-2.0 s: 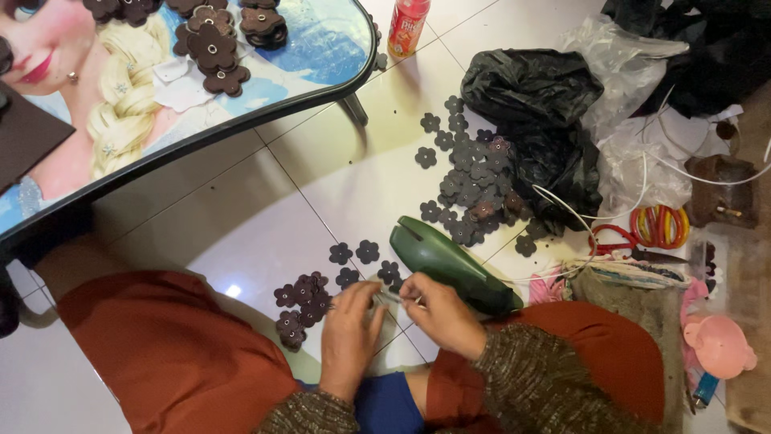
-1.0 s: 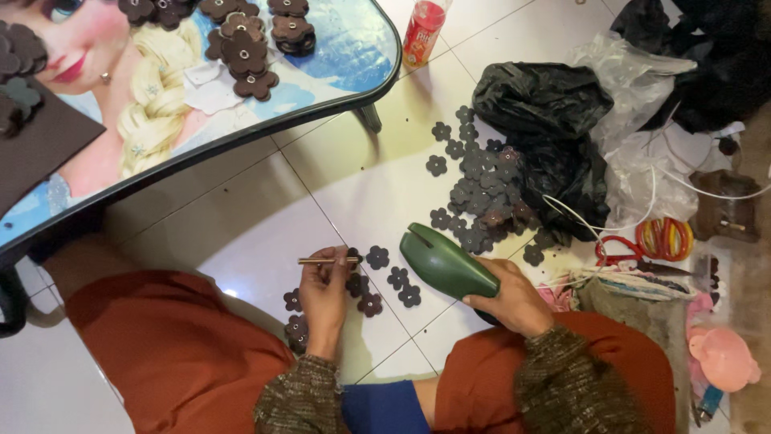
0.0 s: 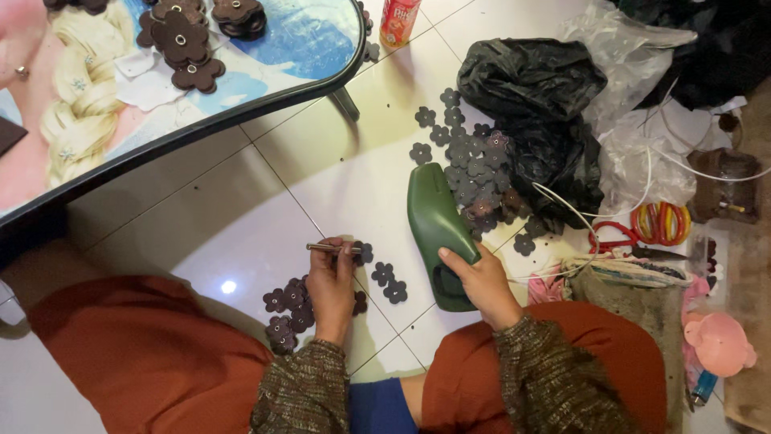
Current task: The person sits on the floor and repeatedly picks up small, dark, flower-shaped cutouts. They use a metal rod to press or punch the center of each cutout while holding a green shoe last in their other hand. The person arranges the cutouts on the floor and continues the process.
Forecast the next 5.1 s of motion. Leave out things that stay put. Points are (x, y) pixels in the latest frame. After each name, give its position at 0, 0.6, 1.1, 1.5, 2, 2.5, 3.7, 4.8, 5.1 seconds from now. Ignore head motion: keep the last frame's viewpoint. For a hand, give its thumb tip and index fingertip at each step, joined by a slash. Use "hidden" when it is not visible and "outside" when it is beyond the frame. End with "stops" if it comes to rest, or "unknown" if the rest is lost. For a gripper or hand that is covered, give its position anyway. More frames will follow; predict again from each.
green shoe last: (438, 234) (434, 226) (425, 221) (418, 231) (411, 233) (396, 250) (442, 232) (427, 241) (442, 255)
metal punch rod: (333, 248) (333, 242) (345, 242) (361, 248) hidden hidden (308, 247) (344, 228) (339, 233)
left hand: (347, 249)/(342, 244) (347, 241)/(341, 236) (357, 244)/(352, 238) (365, 252)/(364, 243) (360, 256)/(358, 238) (355, 262)/(355, 241) (327, 252)/(331, 251) (359, 242)/(347, 247) (349, 243)/(336, 252)
right hand: (445, 251)/(446, 245) (439, 241)/(443, 234) (425, 254)/(448, 226) (425, 272)/(449, 223) (442, 308)/(469, 236) (426, 296)/(442, 242) (456, 262)/(475, 225) (459, 243)/(466, 227) (438, 220)/(386, 236)

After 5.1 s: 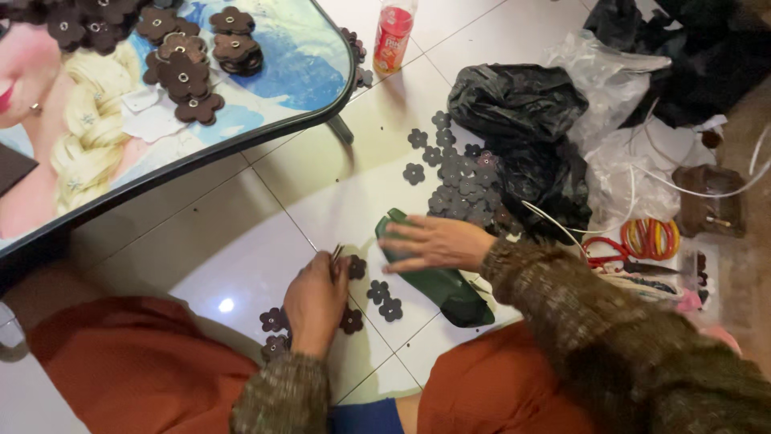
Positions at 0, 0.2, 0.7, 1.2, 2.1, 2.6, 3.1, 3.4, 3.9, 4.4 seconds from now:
green shoe last: (436, 276) (437, 278) (440, 268) (405, 259) (400, 267) (408, 247) (483, 219) (477, 225) (481, 214) (454, 219)
metal punch rod: (336, 254) (337, 285) (365, 332) (427, 368) (397, 368) (360, 335) (319, 258) (338, 241) (346, 221) (336, 231)
dark flower cutout: (326, 272) (326, 272) (326, 272) (326, 272) (326, 272) (326, 272) (330, 270) (345, 262) (375, 242) (374, 242)
left hand: (346, 264)/(333, 273) (351, 301)/(334, 308) (380, 345)/(363, 353) (413, 379)/(414, 373) (420, 401)/(390, 391) (370, 340)/(369, 346) (325, 272)/(317, 273) (345, 258)/(337, 257) (369, 231)/(358, 241) (362, 232)/(352, 224)
right hand: (433, 241)/(382, 257) (418, 247)/(386, 275) (485, 280)/(430, 228) (437, 294)/(425, 231) (432, 300)/(416, 242) (432, 290)/(429, 228) (477, 267)/(498, 224) (471, 276)/(474, 248) (479, 261)/(474, 242) (460, 258)/(454, 248)

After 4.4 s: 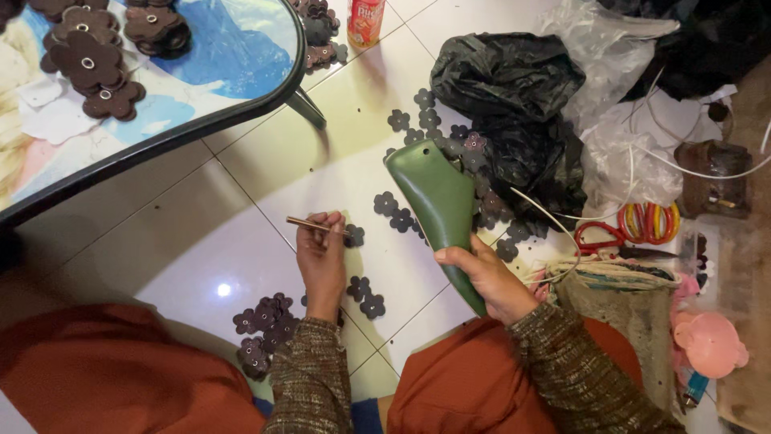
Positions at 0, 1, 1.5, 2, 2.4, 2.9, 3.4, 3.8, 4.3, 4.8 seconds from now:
green shoe last: (438, 210) (437, 206) (426, 216) (388, 246) (401, 235) (452, 205) stops
metal punch rod: (312, 224) (323, 223) (351, 225) (352, 230) (352, 235) (300, 233) (332, 288) (312, 270) (380, 293) (291, 254)
dark flower cutout: (359, 288) (359, 288) (359, 288) (359, 288) (359, 288) (359, 288) (359, 288) (359, 288) (359, 288) (321, 242)
dark flower cutout: (372, 306) (372, 306) (372, 306) (372, 306) (372, 306) (372, 306) (372, 306) (372, 306) (352, 282) (331, 258)
left hand: (340, 225)/(329, 216) (348, 227)/(339, 219) (361, 231)/(354, 220) (361, 239)/(361, 229) (364, 236)/(357, 225) (332, 233)/(328, 228) (358, 286)/(353, 282) (343, 267)/(338, 265) (398, 307)/(389, 305) (319, 252)/(313, 249)
right hand: (443, 253)/(439, 240) (440, 250)/(439, 230) (431, 270)/(452, 219) (410, 302)/(434, 228) (408, 297)/(442, 215) (476, 240)/(435, 244) (478, 232)/(437, 244) stops

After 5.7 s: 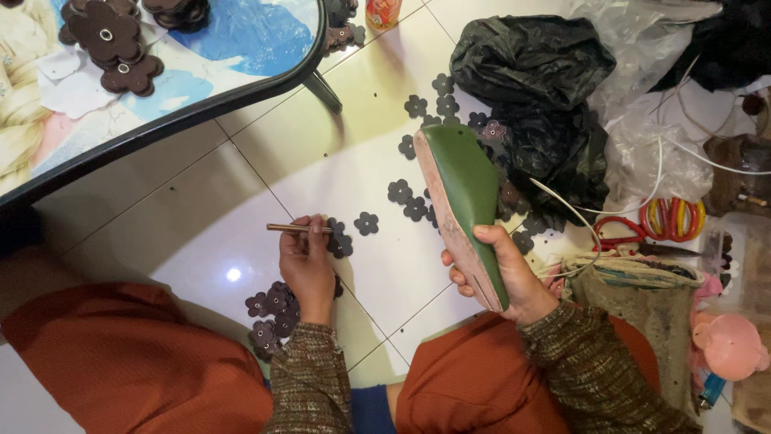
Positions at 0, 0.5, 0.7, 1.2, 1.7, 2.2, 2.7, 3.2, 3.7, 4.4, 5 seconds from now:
green shoe last: (461, 203) (457, 204) (443, 206) (386, 255) (360, 247) (417, 219) (407, 217) (405, 217) (404, 217) (396, 224) (385, 262)
metal punch rod: (299, 228) (305, 227) (324, 225) (312, 232) (300, 240) (288, 248) (306, 255) (312, 253) (312, 252) (334, 246) (328, 246)
left hand: (316, 225)/(312, 220) (324, 227)/(321, 220) (335, 230)/(329, 223) (334, 235)/(330, 227) (334, 239)/(331, 224) (311, 240)/(307, 233) (326, 251)/(321, 244) (331, 251)/(325, 243) (331, 251)/(325, 243) (344, 248)/(336, 240) (342, 256)/(336, 245)
right hand: (481, 226)/(445, 236) (476, 233)/(445, 239) (441, 276)/(443, 226) (395, 315)/(411, 227) (386, 306)/(390, 225) (429, 261)/(421, 257) (415, 259)/(415, 256) (412, 261)/(410, 252) (410, 262)/(409, 248) (411, 292)/(422, 240) (407, 331)/(426, 239)

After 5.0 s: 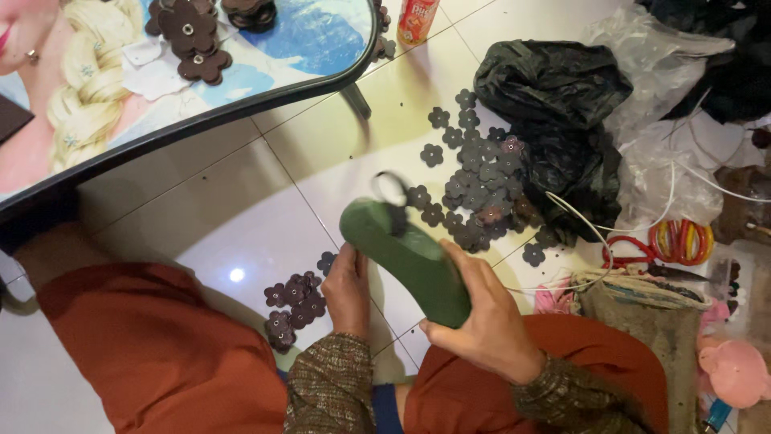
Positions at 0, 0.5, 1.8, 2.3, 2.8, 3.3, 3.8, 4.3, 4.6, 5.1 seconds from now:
green shoe last: (407, 260) (422, 235) (421, 235) (417, 235) (417, 236) (416, 235) (408, 251) (368, 282) (357, 283) (426, 251)
metal punch rod: (348, 244) (343, 244) (301, 271) (312, 267) (303, 268) (308, 267) (318, 261) (306, 273) (300, 279) (289, 290)
left hand: (361, 255)/(355, 245) (359, 250)/(354, 242) (319, 268)/(315, 261) (323, 267)/(318, 259) (319, 266)/(315, 261) (321, 267)/(316, 261) (328, 263)/(323, 256) (329, 273)/(325, 264) (331, 271)/(327, 264) (311, 286)/(313, 283)
right hand: (425, 328)/(449, 241) (429, 310)/(440, 249) (423, 283)/(427, 254) (420, 288)/(431, 252) (420, 288)/(430, 254) (419, 288)/(432, 251) (417, 329)/(429, 260) (397, 352)/(408, 260) (391, 349)/(399, 261) (424, 302)/(428, 289)

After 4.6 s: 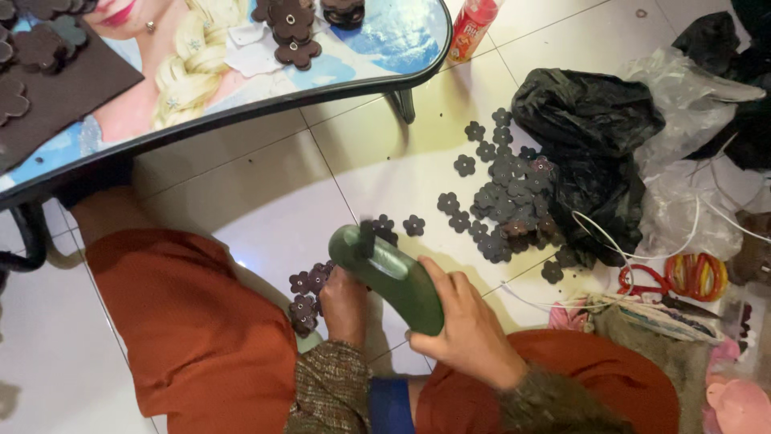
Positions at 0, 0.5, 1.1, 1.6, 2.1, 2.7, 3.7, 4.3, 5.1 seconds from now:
green shoe last: (389, 276) (453, 256) (452, 252) (460, 245) (457, 245) (453, 244) (451, 244) (464, 281) (404, 299)
metal punch rod: (329, 269) (317, 278) (349, 270) (362, 281) (333, 278) (334, 279) (349, 279) (373, 286) hidden
left hand: (358, 265)/(355, 258) (338, 277)/(340, 274) (365, 290)/(353, 291) (360, 288)/(354, 295) (345, 281)/(347, 270) (358, 283)/(348, 273) (363, 283)/(356, 277) (372, 290)/(369, 276) (362, 296)/(363, 285)
right hand: (417, 343)/(431, 260) (448, 304)/(450, 293) (446, 287)/(445, 290) (447, 279)/(447, 283) (445, 280)/(445, 281) (441, 282)/(444, 278) (440, 284)/(442, 277) (439, 367)/(453, 319) (426, 366)/(442, 289)

